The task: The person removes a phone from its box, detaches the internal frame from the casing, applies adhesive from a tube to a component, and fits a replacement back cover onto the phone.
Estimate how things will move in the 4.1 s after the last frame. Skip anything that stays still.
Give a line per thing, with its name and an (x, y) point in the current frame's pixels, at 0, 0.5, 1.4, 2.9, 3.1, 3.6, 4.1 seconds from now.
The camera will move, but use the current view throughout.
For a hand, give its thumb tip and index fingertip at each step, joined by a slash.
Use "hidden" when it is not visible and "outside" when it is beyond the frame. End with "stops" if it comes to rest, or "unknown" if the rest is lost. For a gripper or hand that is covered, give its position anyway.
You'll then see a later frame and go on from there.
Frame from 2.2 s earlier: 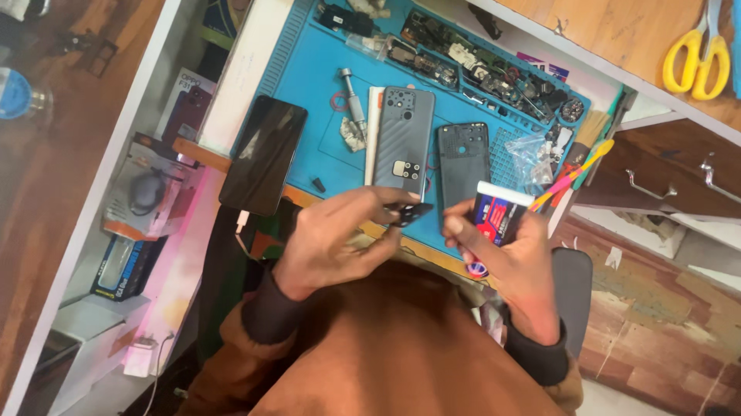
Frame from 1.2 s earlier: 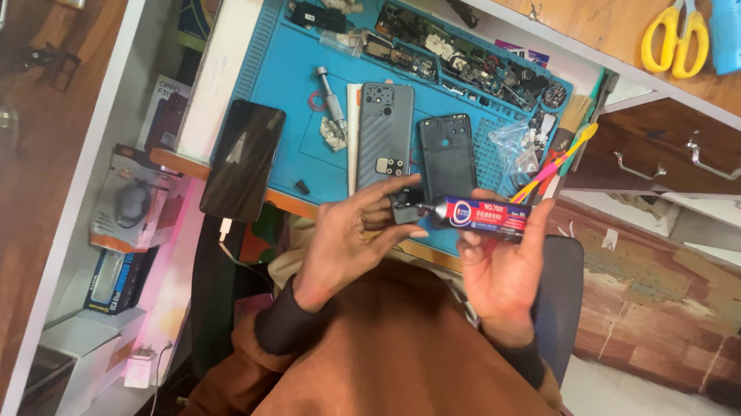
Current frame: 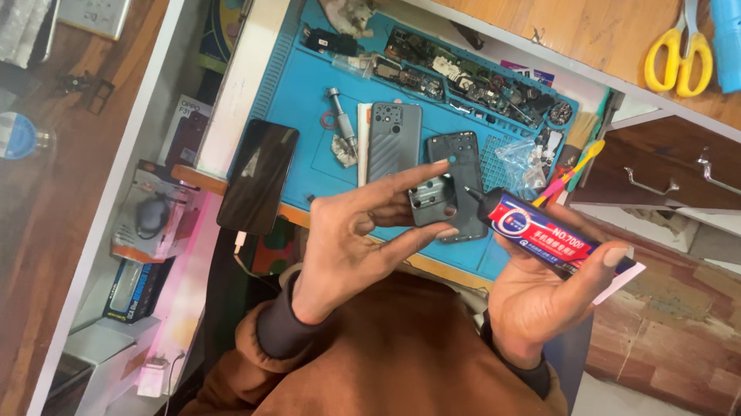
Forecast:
red and blue adhesive tube: (558, 245) (538, 261) (533, 259) (513, 275) (516, 270) (514, 275) (507, 277)
left hand: (444, 231)/(442, 159) (440, 224)/(440, 151) (436, 219)/(431, 155) (428, 225)/(427, 157) (427, 227)/(429, 160) (425, 225)/(426, 159) (421, 229)/(424, 160)
right hand: (629, 250)/(567, 215) (599, 298)/(557, 237) (580, 282)/(545, 234) (556, 295)/(521, 243) (556, 289)/(520, 238) (551, 288)/(518, 241) (545, 293)/(514, 246)

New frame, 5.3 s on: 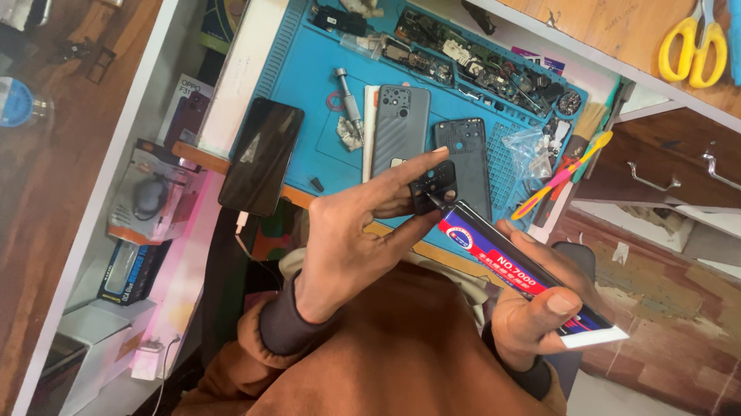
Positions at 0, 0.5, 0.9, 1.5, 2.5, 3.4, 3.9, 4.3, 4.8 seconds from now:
red and blue adhesive tube: (527, 276) (539, 266) (541, 260) (539, 262) (535, 256) (523, 261) (517, 263) (526, 261) (527, 262)
right hand: (567, 296)/(527, 239) (581, 285)/(547, 238) (583, 280)/(547, 233) (578, 276)/(545, 231) (574, 277)/(545, 225) (563, 280)/(534, 226) (556, 288)/(527, 227) (567, 281)/(533, 228) (567, 287)/(532, 231)

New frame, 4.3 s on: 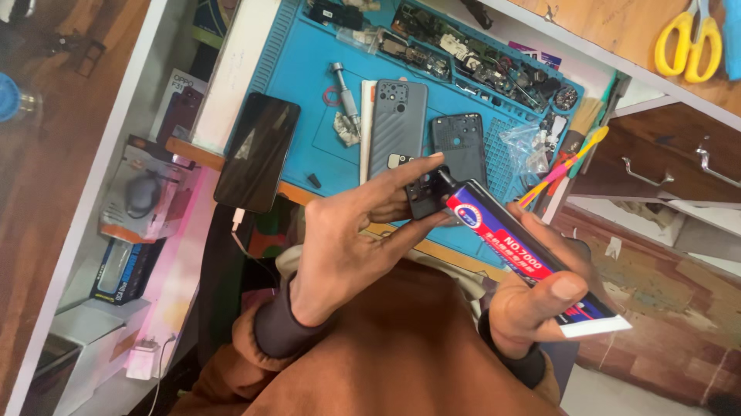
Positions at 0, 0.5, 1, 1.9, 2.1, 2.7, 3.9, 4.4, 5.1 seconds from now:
red and blue adhesive tube: (528, 257) (528, 258) (536, 258) (417, 188) (372, 209) (318, 196) (267, 186) (326, 210) (406, 212)
small black tube cap: (314, 180) (314, 180) (314, 180) (314, 180) (314, 180) hidden hidden hidden (503, 154)
dark square camera bezel: (428, 192) (428, 186) (427, 187) (423, 252) (395, 242) (354, 223) (291, 199) (368, 240) (435, 247)
left hand: (440, 220)/(436, 150) (440, 215)/(436, 145) (438, 214)/(433, 145) (423, 284)/(430, 217) (403, 275)/(407, 207) (360, 255)/(353, 194) (309, 223)/(295, 163) (374, 276)/(373, 204) (434, 282)/(451, 226)
right hand: (570, 276)/(534, 223) (570, 283)/(534, 226) (576, 275)/(545, 228) (431, 224)/(416, 172) (395, 228)/(384, 183) (386, 132)/(391, 116) (465, 133)/(466, 117) (337, 202)/(330, 186) (505, 167)/(508, 125)

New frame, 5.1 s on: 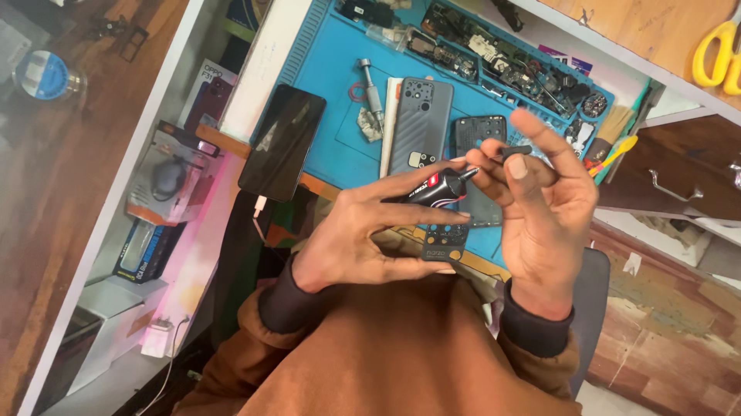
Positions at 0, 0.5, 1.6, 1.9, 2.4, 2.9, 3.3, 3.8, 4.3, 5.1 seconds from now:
red and blue adhesive tube: (417, 203) (416, 201) (432, 207) (437, 212) (435, 213) (363, 157) (366, 133) (361, 127) stops
small black tube cap: (515, 150) (505, 153) (514, 165) (523, 175) (514, 189) (397, 110) (368, 70) (347, 69) stops
dark square camera bezel: (445, 240) (444, 239) (449, 249) (452, 255) (447, 256) (391, 181) (386, 151) (412, 177) (450, 210) (445, 187)
small four-hole camera lens cover: (423, 159) (423, 159) (423, 159) (423, 159) (423, 159) (423, 159) (428, 165) (448, 168) (473, 182) (502, 183)
left hand: (442, 276)/(461, 220) (441, 273)/(459, 218) (444, 280)/(465, 226) (445, 285)/(469, 233) (439, 285)/(465, 237) (398, 209)/(399, 158) (398, 167)/(392, 128) (416, 200)/(421, 157) (450, 239)/(463, 185) (451, 217)/(456, 158)
right hand: (517, 164)/(521, 124) (510, 162)/(501, 142) (514, 176)/(505, 150) (518, 186)/(508, 161) (507, 194)/(495, 181) (483, 169)/(502, 132) (430, 164)/(441, 133) (453, 161)/(457, 135) (469, 199)/(474, 152) (510, 191)/(532, 148)

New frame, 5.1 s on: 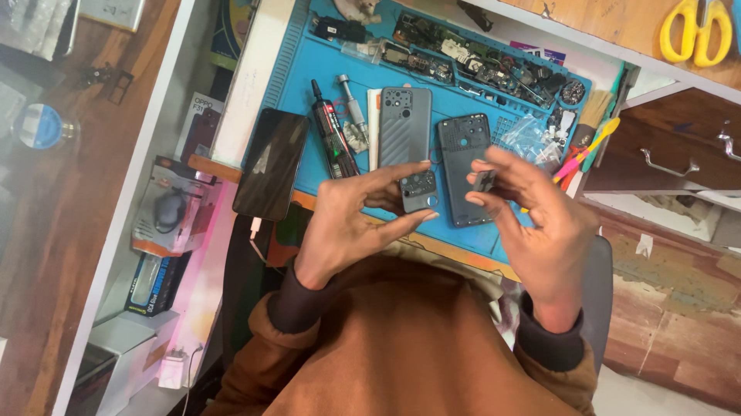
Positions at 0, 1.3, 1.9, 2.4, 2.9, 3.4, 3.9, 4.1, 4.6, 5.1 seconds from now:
dark square camera bezel: (419, 191) (427, 194) (427, 197) (425, 196) (427, 198) (427, 195) (429, 190) (427, 194) (435, 188) (441, 191)
small four-hole camera lens cover: (484, 180) (430, 189) (425, 190) (424, 189) (427, 191) (426, 187) (430, 182) (429, 186) (437, 181) (442, 184)
left hand: (428, 218)/(427, 161) (428, 223)/(433, 162) (430, 226)/(434, 160) (427, 224)/(432, 156) (428, 225)/(433, 159) (432, 224)/(429, 161) (418, 181)/(424, 173) (417, 180)/(424, 172) (426, 185)/(429, 171) (436, 190)/(438, 167)
right hand: (482, 188)/(497, 144) (449, 203)/(453, 173) (457, 199)/(441, 169) (450, 196)/(439, 165) (443, 204)/(445, 159) (434, 197)/(440, 162) (438, 191)/(440, 170) (443, 190)/(438, 175) (461, 184)/(444, 175) (452, 187)/(448, 177)

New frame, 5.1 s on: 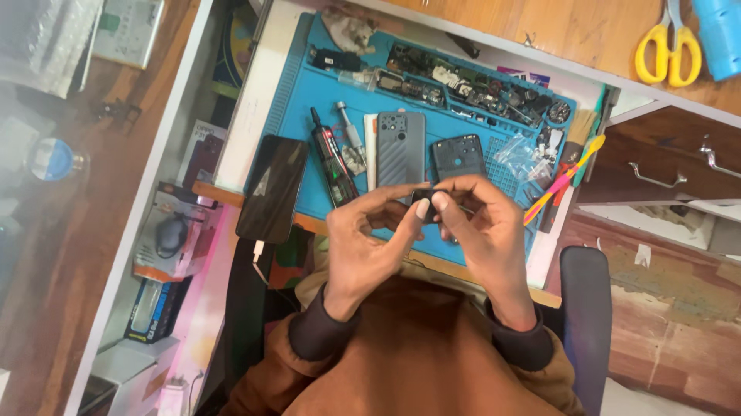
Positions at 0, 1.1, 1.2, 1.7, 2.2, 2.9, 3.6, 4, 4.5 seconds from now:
dark square camera bezel: (428, 205) (435, 207) (424, 203) (385, 176) (373, 101) (362, 95) (375, 115) (382, 112) (416, 125)
small four-hole camera lens cover: (428, 198) (437, 200) (427, 194) (385, 168) (373, 95) (360, 90) (374, 109) (381, 105) (416, 118)
gray-blue striped phone with white backing: (401, 162) (401, 162) (401, 162) (401, 162) (401, 162) (401, 162) (391, 169) (401, 166) (425, 184)
left hand: (423, 204)/(424, 182) (430, 200)/(432, 181) (421, 194)/(423, 181) (380, 169)/(381, 161) (357, 140)/(350, 119) (369, 145)/(361, 115) (389, 191)/(361, 121) (378, 159)/(339, 92) (394, 136)/(394, 123)
right hand: (439, 200)/(435, 192) (442, 187)/(435, 182) (428, 179)/(424, 175) (378, 157)/(376, 152) (369, 83)/(373, 71) (355, 80)/(363, 61) (365, 102)/(389, 90) (375, 98)/(383, 68) (439, 118)/(429, 107)

